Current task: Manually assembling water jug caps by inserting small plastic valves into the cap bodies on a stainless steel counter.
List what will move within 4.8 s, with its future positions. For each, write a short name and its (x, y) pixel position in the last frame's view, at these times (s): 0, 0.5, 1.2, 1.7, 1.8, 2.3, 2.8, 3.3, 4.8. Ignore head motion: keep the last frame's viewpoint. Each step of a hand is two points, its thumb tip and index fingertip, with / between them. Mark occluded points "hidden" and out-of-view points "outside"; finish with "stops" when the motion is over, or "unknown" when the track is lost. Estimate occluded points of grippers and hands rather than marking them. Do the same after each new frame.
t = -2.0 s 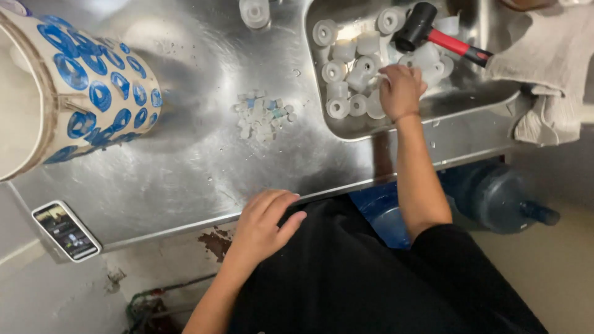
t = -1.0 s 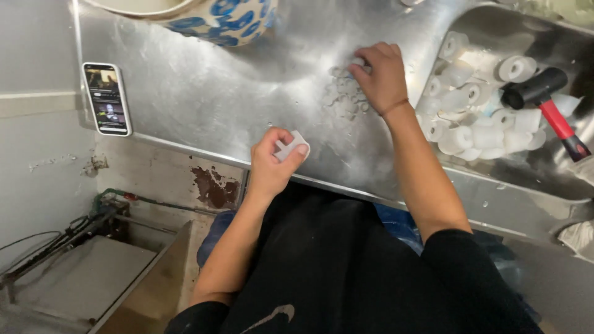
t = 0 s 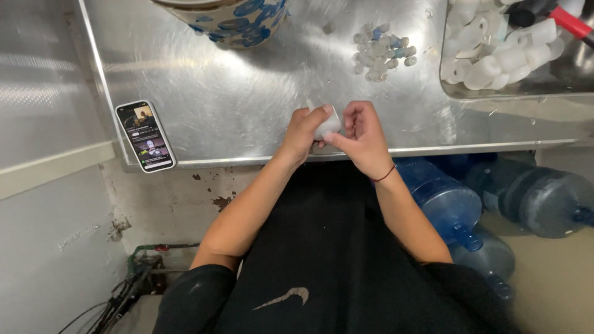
translucent white jug cap: (326, 122) (309, 135) (316, 118) outside outside hidden hidden hidden hidden
translucent white jug cap: hidden hidden hidden hidden hidden (477, 26) (419, 87) (347, 105) (341, 18)
left hand: (329, 106)/(332, 122) (307, 113)/(319, 129) (309, 108)/(308, 119) (326, 51)/outside (345, 72)/(332, 58) (411, 129)/(401, 117) (432, 100)/(418, 59) (356, 106)/(333, 88) (373, 24)/outside
right hand: (324, 135)/(343, 109) (302, 134)/(302, 117) (363, 176)/(367, 146) (396, 208)/(387, 210) (406, 210)/(397, 211) (490, 24)/(488, 20) (434, 67)/(421, 68) (375, 21)/(371, 15) (446, 106)/(443, 91)

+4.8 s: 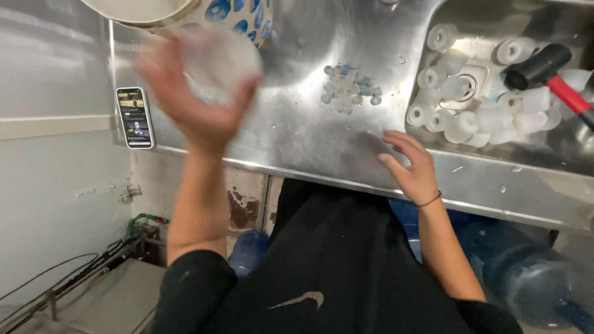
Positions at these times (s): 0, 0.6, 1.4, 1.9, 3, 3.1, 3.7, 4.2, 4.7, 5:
translucent white jug cap: (456, 88) (456, 88) (456, 88) (455, 90) (275, 136) (275, 134) (225, 157) (182, 145) outside hidden
small clear plastic valve: hidden hidden hidden hidden (295, 147) (270, 149) (225, 147) (173, 145) hidden hidden
left hand: (260, 72)/(183, 46) (451, 273)/(403, 218) (451, 177)/(417, 176) (392, 115)/(378, 142) (267, 119)/(282, 137) (267, 117)/(282, 134) (224, 138)/(240, 159) (194, 156)/(162, 125) (143, 95)/(116, 64) (302, 155)/(302, 140)
right hand: (379, 156)/(382, 141) (401, 167)/(401, 156) (453, 103)/(454, 99) (463, 97)/(451, 103) (301, 139)/(300, 132) (276, 152)/(273, 144) (207, 162)/(208, 143) (253, 163)/(256, 156) (333, 178)/(333, 170) (435, 133)/(452, 115)

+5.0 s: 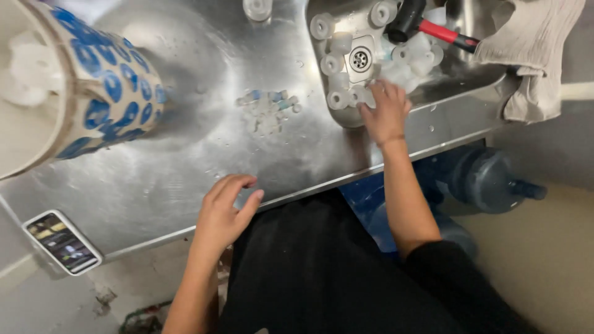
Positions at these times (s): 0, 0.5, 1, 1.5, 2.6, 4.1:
translucent white jug cap: hidden (371, 90) (250, 173) (226, 171) (108, 249) hidden
small blue plastic valve: (254, 94) (254, 94) (241, 132) (226, 180) (98, 258) hidden
left hand: (264, 194)/(257, 181) (327, 157)/(312, 133) (254, 179)/(247, 170) (205, 167)/(223, 170) (127, 281)/(48, 252) (313, 156)/(309, 141)
right hand: (362, 107)/(367, 86) (377, 92)/(372, 76) (256, 92)/(261, 88) (223, 188)/(227, 175) (244, 200)/(239, 180) (393, 62)/(384, 59)

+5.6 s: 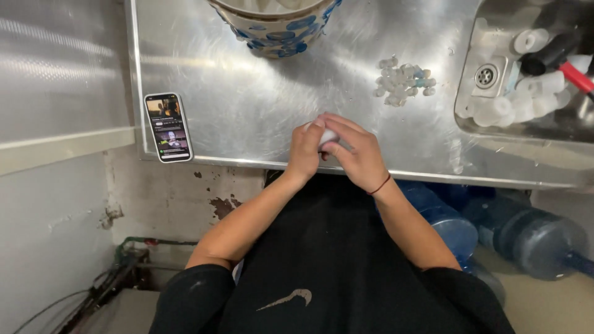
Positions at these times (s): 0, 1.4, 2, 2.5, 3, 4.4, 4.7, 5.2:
translucent white jug cap: hidden (498, 104) (413, 124) (372, 118) (360, 138) hidden hidden hidden
translucent white jug cap: hidden hidden (472, 107) (472, 107) (472, 107) (472, 107) (474, 106) (433, 135)
small blue plastic valve: (419, 74) (419, 74) (419, 74) (436, 82) (367, 147) hidden hidden hidden
left hand: (322, 120)/(333, 140) (421, 160)/(416, 135) (411, 117)/(406, 107) (364, 105)/(373, 113) (360, 116)/(364, 134) unknown
right hand: (320, 144)/(322, 120) (488, 106)/(506, 89) (435, 75)/(439, 62) (440, 91)/(436, 78) (372, 150)/(372, 141) (393, 166)/(389, 156) (478, 124)/(469, 119) (477, 123)/(466, 127)

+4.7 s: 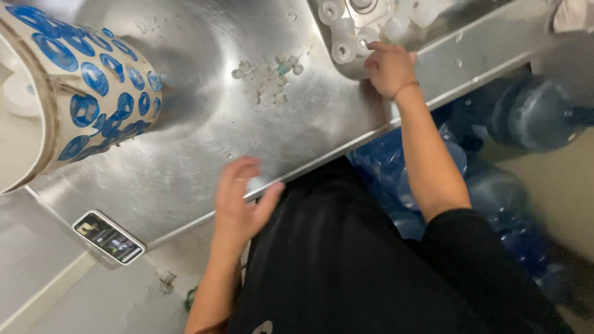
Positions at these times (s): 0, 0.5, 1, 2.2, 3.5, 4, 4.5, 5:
translucent white jug cap: (368, 42) (320, 117) (277, 141) (218, 194) (228, 191) (220, 197) (218, 202) (218, 203)
small clear plastic valve: hidden (291, 59) (300, 57) hidden hidden (204, 217) hidden hidden
left hand: (274, 183)/(256, 174) (343, 123)/(303, 96) (262, 132)/(272, 142) (190, 197)/(218, 198) (201, 191)/(223, 194) (186, 202)/(217, 197) (196, 218)/(220, 206) (191, 217)/(220, 207)
right hand: (372, 66)/(364, 63) (338, 95)/(334, 102) (303, 59)/(298, 54) (204, 223)/(188, 199) (204, 213)/(200, 201) (212, 222)/(200, 201) (220, 215)/(207, 203) (225, 208)/(210, 200)

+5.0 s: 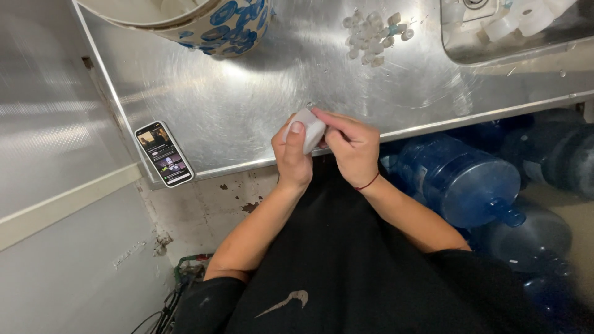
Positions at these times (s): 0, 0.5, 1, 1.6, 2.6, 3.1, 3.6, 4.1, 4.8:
translucent white jug cap: (307, 130) (308, 127) (307, 128) (308, 129) (317, 140) (323, 131) (306, 123) (305, 117) (372, 79)
small clear plastic valve: hidden hidden hidden hidden hidden hidden (312, 126) (305, 118) (372, 80)
thin white plastic strip: hidden hidden hidden hidden (338, 131) (345, 133) (364, 140) (487, 131) hidden
left hand: (298, 122)/(322, 126) (296, 121)/(319, 127) (295, 122)/(318, 130) (296, 122)/(320, 123) (329, 149)/(326, 133) (320, 145)/(329, 127) (292, 130)/(305, 109) (282, 117)/(304, 101) (360, 77)/(369, 74)
right hand: (330, 125)/(320, 111) (325, 123)/(320, 106) (323, 124)/(319, 108) (324, 126)/(318, 110) (337, 131)/(331, 131) (345, 130)/(345, 137) (364, 137)/(364, 144) (495, 136)/(492, 139) outside

